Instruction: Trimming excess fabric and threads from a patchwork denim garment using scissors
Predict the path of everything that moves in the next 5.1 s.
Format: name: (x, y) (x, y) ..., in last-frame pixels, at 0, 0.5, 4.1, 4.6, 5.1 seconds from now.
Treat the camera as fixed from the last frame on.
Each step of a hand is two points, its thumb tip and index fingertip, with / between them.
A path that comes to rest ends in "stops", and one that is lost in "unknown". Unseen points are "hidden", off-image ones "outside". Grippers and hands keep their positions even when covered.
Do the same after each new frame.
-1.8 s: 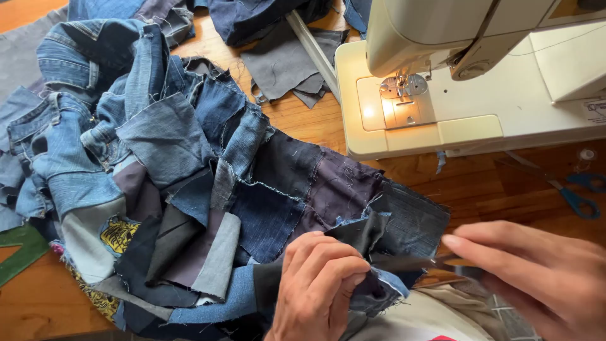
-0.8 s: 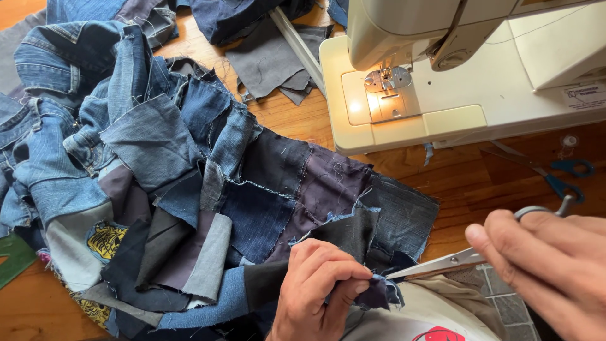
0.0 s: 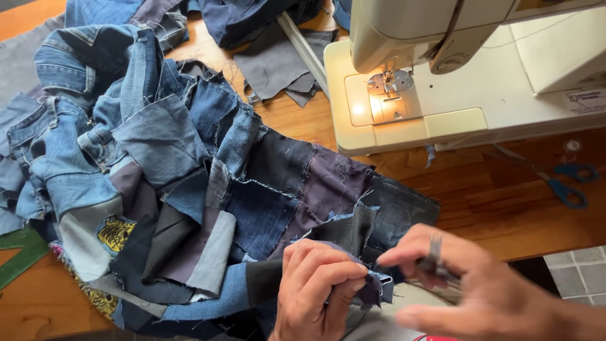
grey-handled scissors: (434, 262) (418, 297) hidden hidden (383, 309)
patchwork denim garment: (208, 187) (197, 218) (207, 194) stops
left hand: (357, 274)/(363, 272) (344, 301)/(345, 289) (361, 250)/(301, 235) (361, 250)/(298, 234) (360, 256)/(290, 232)
right hand: (401, 319)/(379, 270) (372, 288)/(354, 279) unknown

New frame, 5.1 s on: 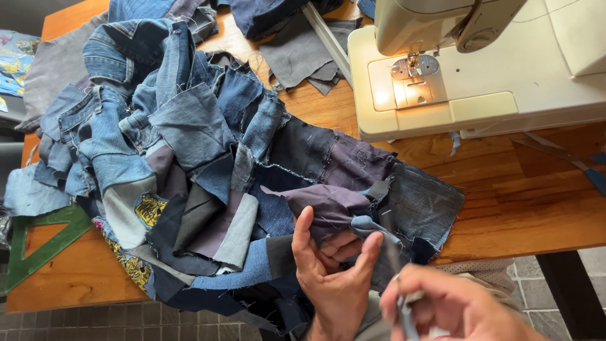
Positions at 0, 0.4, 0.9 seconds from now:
grey-handled scissors: (399, 289) (399, 219) (429, 225)
left hand: (377, 238)/(309, 211) (358, 251)/(335, 219) (348, 278)/(342, 255)
right hand: outside/(387, 309) (395, 237)/(392, 211) (422, 225)/(423, 208)

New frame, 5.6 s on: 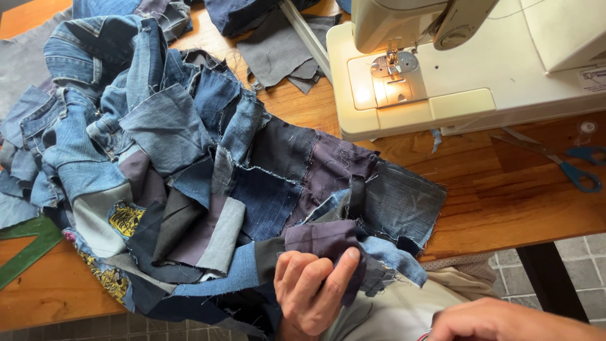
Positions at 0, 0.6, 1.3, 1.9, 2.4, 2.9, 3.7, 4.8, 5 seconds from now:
grey-handled scissors: hidden (398, 255) (449, 270) (484, 256) (480, 255) (473, 248) (449, 189) (457, 200) (465, 240)
patchwork denim garment: (210, 175) (211, 173) (210, 181) (218, 180) (224, 179) (226, 175) (216, 176) (212, 183) (213, 181)
left hand: (343, 265)/(354, 252) (354, 264)/(363, 246) (331, 219)/(343, 212) (399, 307)/(354, 239) (385, 268)/(368, 273) (391, 264)/(370, 268) (345, 224)/(339, 208) (359, 249)/(378, 236) (328, 254)/(336, 245)
right hand: outside (399, 265)/(391, 244) (437, 227)/(428, 219) (428, 259)/(434, 235) (438, 250)/(435, 232) (432, 259)/(428, 235) (429, 231)/(424, 206) (465, 244)/(435, 210) (480, 277)/(440, 242)

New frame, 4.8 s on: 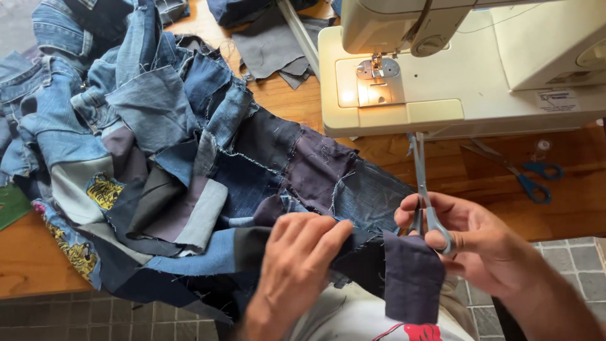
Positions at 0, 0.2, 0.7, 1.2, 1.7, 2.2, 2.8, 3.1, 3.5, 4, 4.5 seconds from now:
grey-handled scissors: (424, 197) (426, 229) (429, 182) (466, 174) (456, 186) (455, 171) (457, 185) stops
patchwork denim garment: (196, 161) (198, 157) (183, 172) (178, 178) (178, 181) (159, 199) (177, 189) (178, 183) (195, 178) (195, 181) (190, 170)
left hand: (331, 234)/(350, 224) (302, 235)/(310, 229) (238, 184)/(237, 180) (277, 193)/(280, 188) (226, 255)/(230, 255) (171, 311)/(174, 294) (295, 232)/(286, 209) (223, 226)/(230, 228) (283, 326)/(270, 337) (276, 228)/(266, 200) (213, 143)/(206, 156)
right hand: (429, 240)/(406, 208) (437, 267)/(406, 235) (409, 221)/(410, 184) (425, 205)/(439, 179) (490, 211)/(468, 185) (467, 198)/(474, 195) (390, 213)/(380, 220) (408, 182)/(399, 198) (411, 199)/(402, 208) (420, 257)/(412, 239) (395, 167)/(394, 151)

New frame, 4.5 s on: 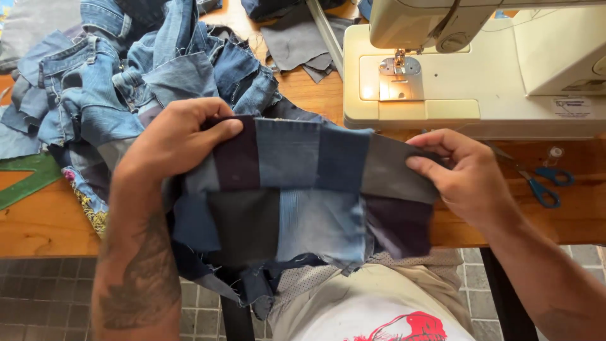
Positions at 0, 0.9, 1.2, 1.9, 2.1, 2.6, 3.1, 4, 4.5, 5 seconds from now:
grey-handled scissors: (502, 156) (502, 156) (502, 156) (502, 156) (502, 156) (502, 156) (502, 156) (502, 156) (502, 156) (476, 179)
patchwork denim garment: (218, 152) (218, 151) (212, 155) (217, 158) (223, 154) (236, 141) (236, 144) (229, 141) (229, 137) (226, 134)
left hand: (241, 129)/(233, 140) (344, 258)/(328, 181) (289, 257)/(249, 174) (349, 281)/(321, 246) (393, 238)/(380, 217) (370, 228)/(375, 231) (379, 236)/(379, 238) (381, 214)/(374, 212) (369, 213)/(356, 210) (366, 226)/(351, 218)
right hand: (409, 165)/(410, 150) (404, 217)/(391, 211) (426, 211)/(415, 205) (435, 241)/(433, 233) (430, 263)/(424, 258) (442, 250)/(428, 253) (482, 202)/(479, 188) (395, 211)/(394, 225) (407, 194)/(408, 189) (498, 222)/(489, 197)

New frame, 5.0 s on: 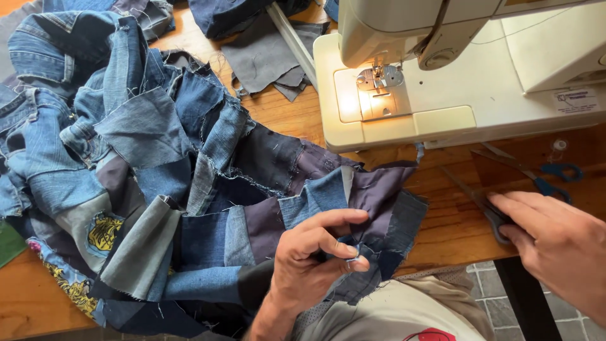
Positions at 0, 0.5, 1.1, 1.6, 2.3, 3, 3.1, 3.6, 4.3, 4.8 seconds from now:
grey-handled scissors: (483, 205) (456, 276) (421, 266) (417, 264) (419, 262) (421, 263) (420, 261) (421, 262) (490, 201) (490, 201)
patchwork denim garment: (194, 188) (201, 180) (204, 180) stops
left hand: (366, 265)/(349, 259) (366, 242)/(368, 246) (369, 235)/(367, 241) (371, 234)/(366, 241) (370, 235)/(371, 239) (370, 236)/(377, 239) (370, 235)/(377, 239) (374, 237)/(378, 240) (385, 256)/(384, 257) (389, 260)/(380, 266)
right hand: (507, 225)/(493, 199) (495, 304)/(463, 268) (461, 300)/(438, 274) (454, 297)/(432, 274) (455, 297)/(434, 273) (457, 297)/(436, 275) (457, 297)/(435, 274) (461, 293)/(438, 281) (411, 250)/(379, 223) (419, 220)/(429, 227)

